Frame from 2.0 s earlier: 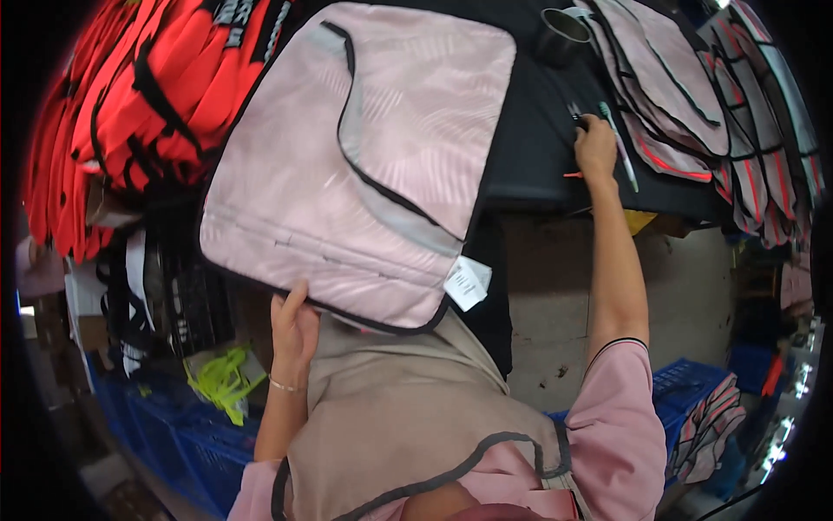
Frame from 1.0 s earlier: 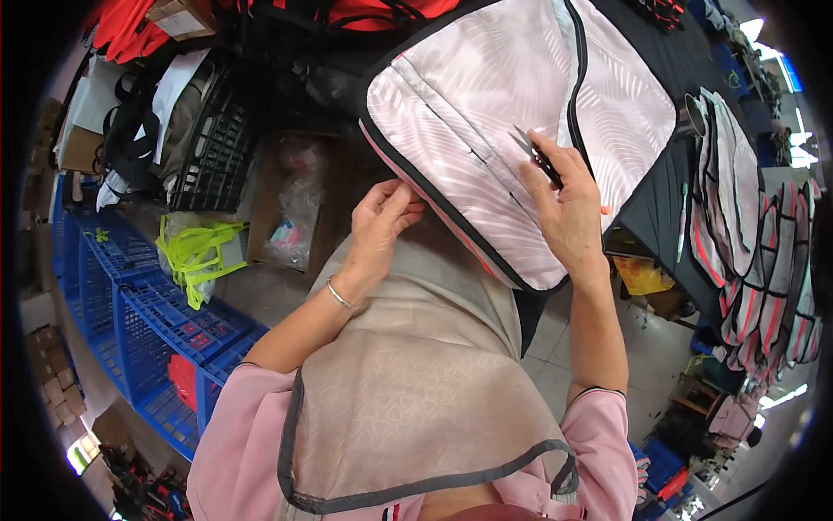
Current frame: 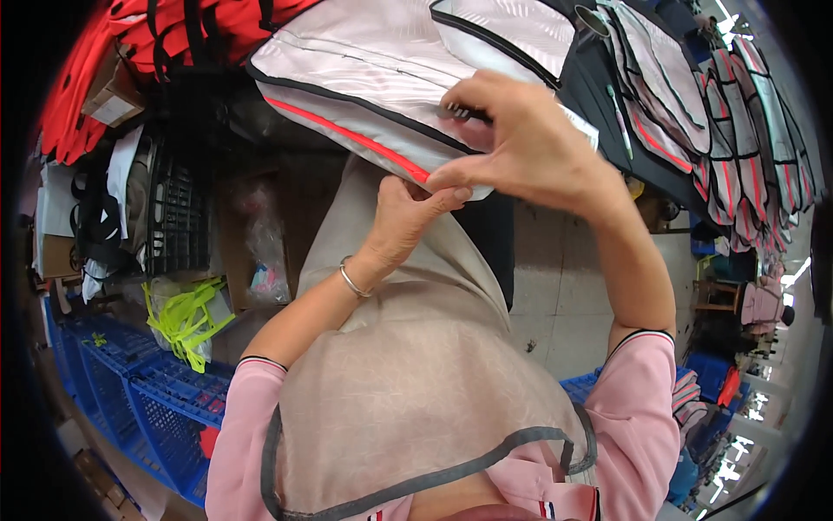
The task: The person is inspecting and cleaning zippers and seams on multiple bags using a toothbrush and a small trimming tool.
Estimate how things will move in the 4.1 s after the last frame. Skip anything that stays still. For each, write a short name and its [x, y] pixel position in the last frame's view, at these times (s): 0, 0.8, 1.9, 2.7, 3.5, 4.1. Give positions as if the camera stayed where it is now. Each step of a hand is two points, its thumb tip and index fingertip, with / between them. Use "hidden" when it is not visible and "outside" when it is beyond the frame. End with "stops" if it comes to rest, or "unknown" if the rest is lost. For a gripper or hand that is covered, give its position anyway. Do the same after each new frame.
pink patterned bag with black trim: [410, 85] [405, 67] [400, 54] [407, 70] [399, 87] [394, 90]
thread snips with orange cord: [466, 112] [433, 118] [558, 42] [557, 0] [374, 125] [341, 113]
left hand: [462, 192]/[456, 173] [422, 141]/[430, 148] [380, 167]/[366, 161] [290, 145]/[271, 131] [305, 151]/[307, 146] [269, 148]/[288, 145]
right hand: [444, 164]/[454, 111] [451, 125]/[447, 113] [550, 48]/[550, 40] [534, 5]/outside [381, 146]/[373, 113] [332, 124]/[340, 106]

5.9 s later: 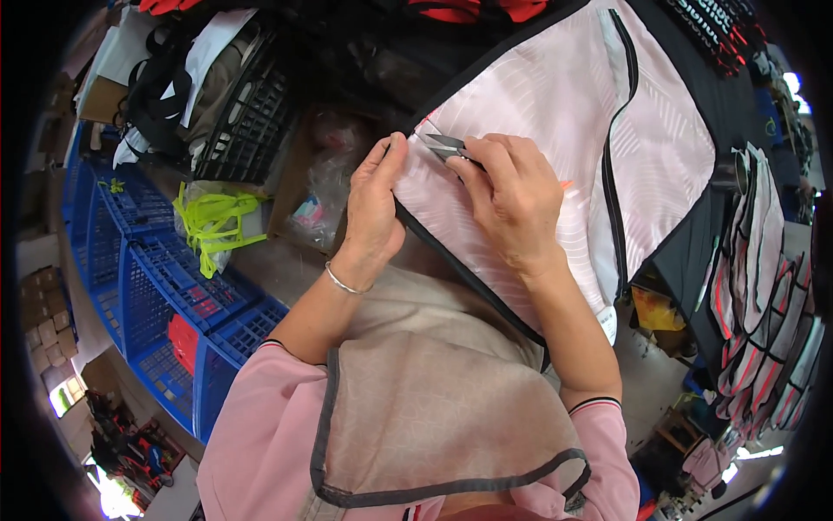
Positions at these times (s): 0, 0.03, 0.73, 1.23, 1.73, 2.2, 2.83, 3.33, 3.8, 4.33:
pink patterned bag with black trim: [573, 150] [571, 150] [564, 144] [566, 146] [566, 161] [559, 157] [560, 154] [558, 154] [545, 171] [544, 173]
thread snips with orange cord: [453, 148] [449, 146] [435, 143] [436, 139] [522, 136] [489, 178] [486, 179] [495, 162] [545, 167] [517, 222]
left hand: [394, 140]/[409, 138] [394, 139]/[410, 138] [399, 141]/[411, 141] [399, 137]/[412, 141] [432, 196]/[442, 182] [433, 168]/[457, 158] [438, 171]/[456, 164] [434, 172]/[446, 160] [479, 210]/[475, 185] [478, 207]/[477, 188]
right hand: [459, 165]/[476, 151] [456, 162]/[473, 150] [447, 157]/[458, 142] [451, 154]/[460, 145] [525, 141]/[525, 142] [491, 194]/[509, 184] [491, 193]/[510, 186] [502, 177]/[516, 173] [542, 179]/[551, 173] [517, 239]/[538, 229]

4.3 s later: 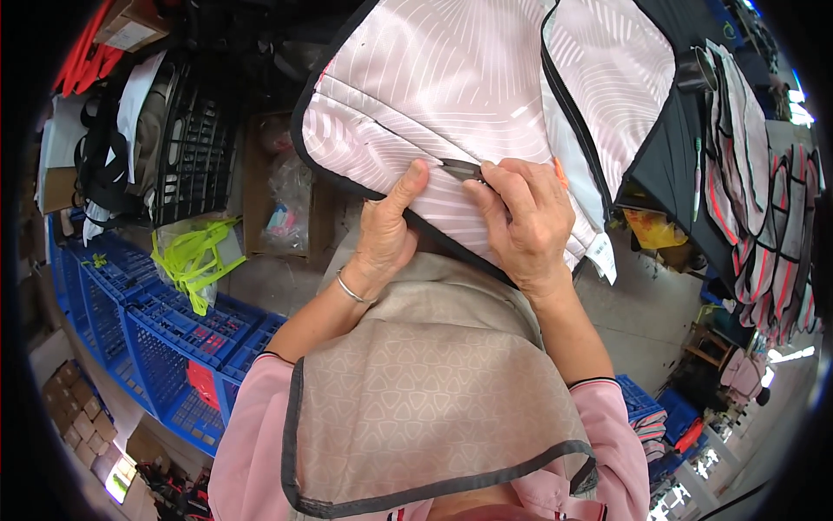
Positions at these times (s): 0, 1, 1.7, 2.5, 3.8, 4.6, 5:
pink patterned bag with black trim: [484, 111] [481, 114] [481, 111] [479, 114] [459, 104] [470, 104] [468, 107]
thread snips with orange cord: [465, 169] [487, 111] [524, 200] [509, 190] [530, 160] [529, 210] [528, 211]
left hand: [420, 166]/[419, 147] [403, 163]/[413, 150] [457, 180]/[466, 170] [456, 179]/[465, 168] [485, 205]/[477, 183] [489, 198]/[483, 179] [488, 199]/[486, 183]
right hand: [471, 188]/[489, 171] [461, 124]/[489, 108] [519, 214]/[543, 198] [512, 206]/[533, 191] [524, 164]/[534, 157] [526, 224]/[551, 213] [526, 222]/[550, 213]

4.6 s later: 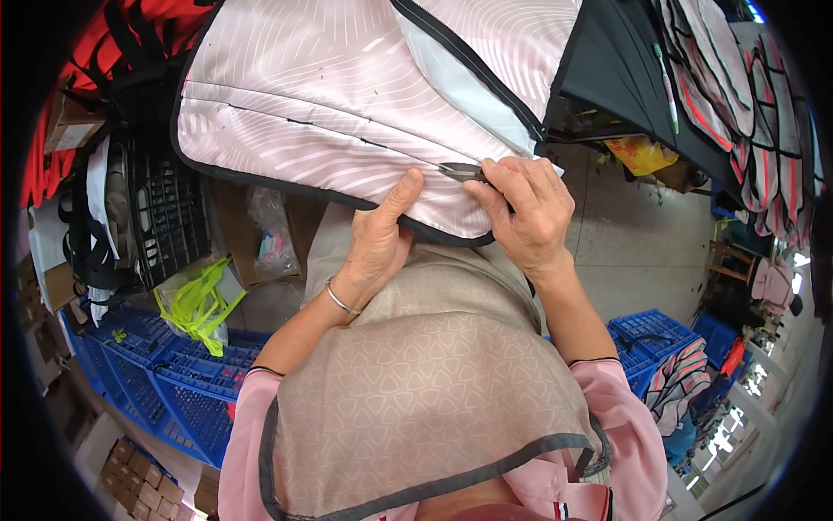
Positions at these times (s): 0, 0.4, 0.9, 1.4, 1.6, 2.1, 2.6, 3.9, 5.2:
pink patterned bag with black trim: [371, 85] [370, 88] [371, 89] [367, 90] [376, 86] [379, 68] [382, 50] [380, 55] [407, 61]
thread snips with orange cord: [465, 171] [463, 172] [471, 171] [493, 158] [525, 149] [473, 176] [513, 103] hidden [639, 48]
left hand: [416, 172]/[415, 153] [415, 173]/[419, 157] [414, 172]/[422, 157] [414, 172]/[426, 156] [412, 174]/[423, 159] [398, 170]/[421, 161] [267, 185]/[289, 165] [435, 151]/[434, 98] [243, 109]/[215, 76]
right hand: [469, 187]/[488, 167] [468, 185]/[487, 167] [474, 187]/[494, 170] [459, 172]/[496, 148] [495, 148]/[514, 142] [476, 184]/[495, 173] [492, 106]/[503, 91] [591, 23]/[601, 7] [461, 77]/[446, 41]

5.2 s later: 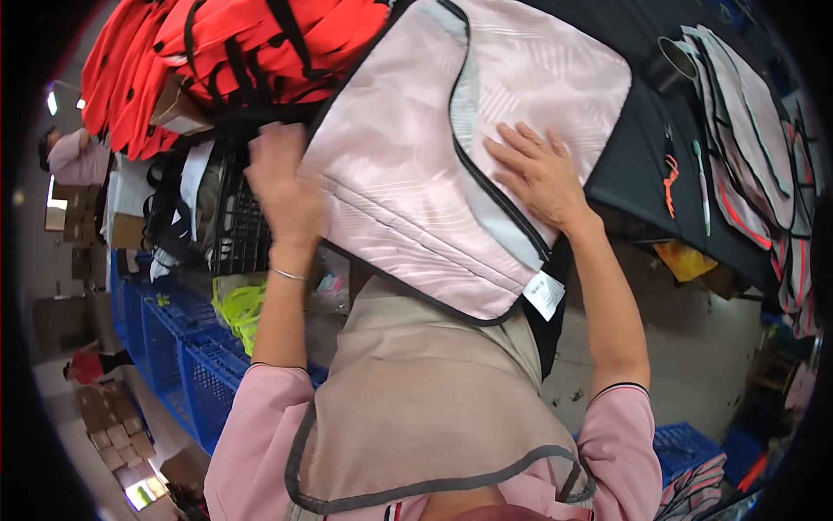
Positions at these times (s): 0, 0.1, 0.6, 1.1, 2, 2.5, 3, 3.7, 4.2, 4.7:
pink patterned bag with black trim: [456, 156] [456, 156] [470, 143] [475, 139] [471, 135] [466, 154] [475, 142] [465, 138] [461, 136] [465, 143]
green and white toothbrush: [702, 186] [702, 186] [706, 183] [719, 147] [723, 115] [724, 100] [590, 98] [489, 55] [441, 61] [459, 74]
left hand: [320, 171]/[301, 139] [416, 228]/[417, 179] [315, 191]/[290, 157] [334, 196]/[301, 162] [364, 193]/[322, 158] [358, 201]/[317, 166] [397, 96]/[416, 60] [411, 79]/[422, 67] [399, 70]/[381, 57] [401, 75]/[383, 63]
right hand: [500, 175]/[490, 141] [504, 176]/[494, 141] [718, 200]/[722, 194] [719, 180]/[726, 177] [737, 92]/[739, 90] [732, 119]/[734, 111] [603, 141]/[597, 128] [512, 83]/[511, 68] [476, 78]/[468, 64] [493, 98]/[486, 85]

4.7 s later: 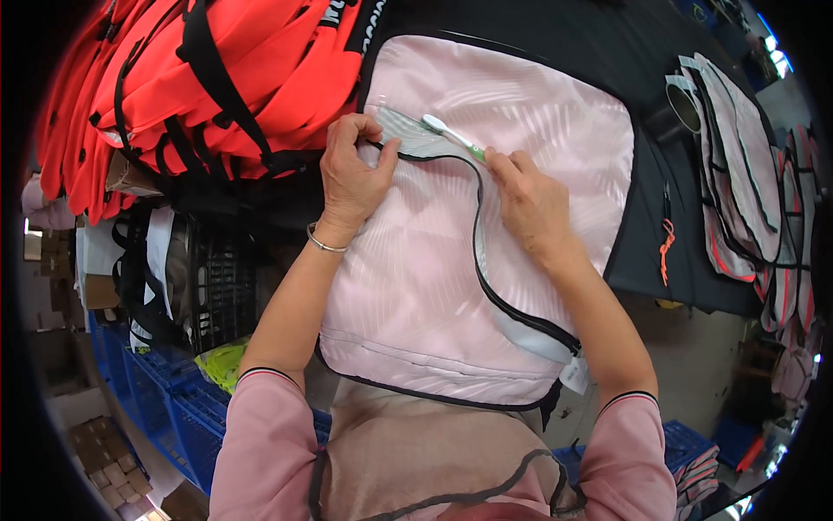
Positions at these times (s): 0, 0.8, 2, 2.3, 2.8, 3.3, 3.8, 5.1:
pink patterned bag with black trim: [469, 228] [483, 240] [467, 271] [465, 270] [479, 245] [468, 233] [556, 290] [464, 286]
green and white toothbrush: [458, 139] [510, 256] [540, 343] [577, 354] [594, 352] [668, 198] [710, 278] [570, 192]
left hand: [394, 143]/[374, 131] [468, 234]/[488, 238] [477, 343]/[489, 343] [474, 337]/[485, 338] [456, 344]/[477, 342] [442, 393]/[472, 367] [416, 388]/[447, 368] [307, 221]/[279, 194]
right hand: [499, 175]/[491, 158] [531, 318]/[538, 287] [582, 373]/[571, 350] [605, 380]/[598, 359] [611, 380]/[615, 363] [659, 227]/[670, 218] [692, 294]/[697, 286] [595, 262]/[592, 230]

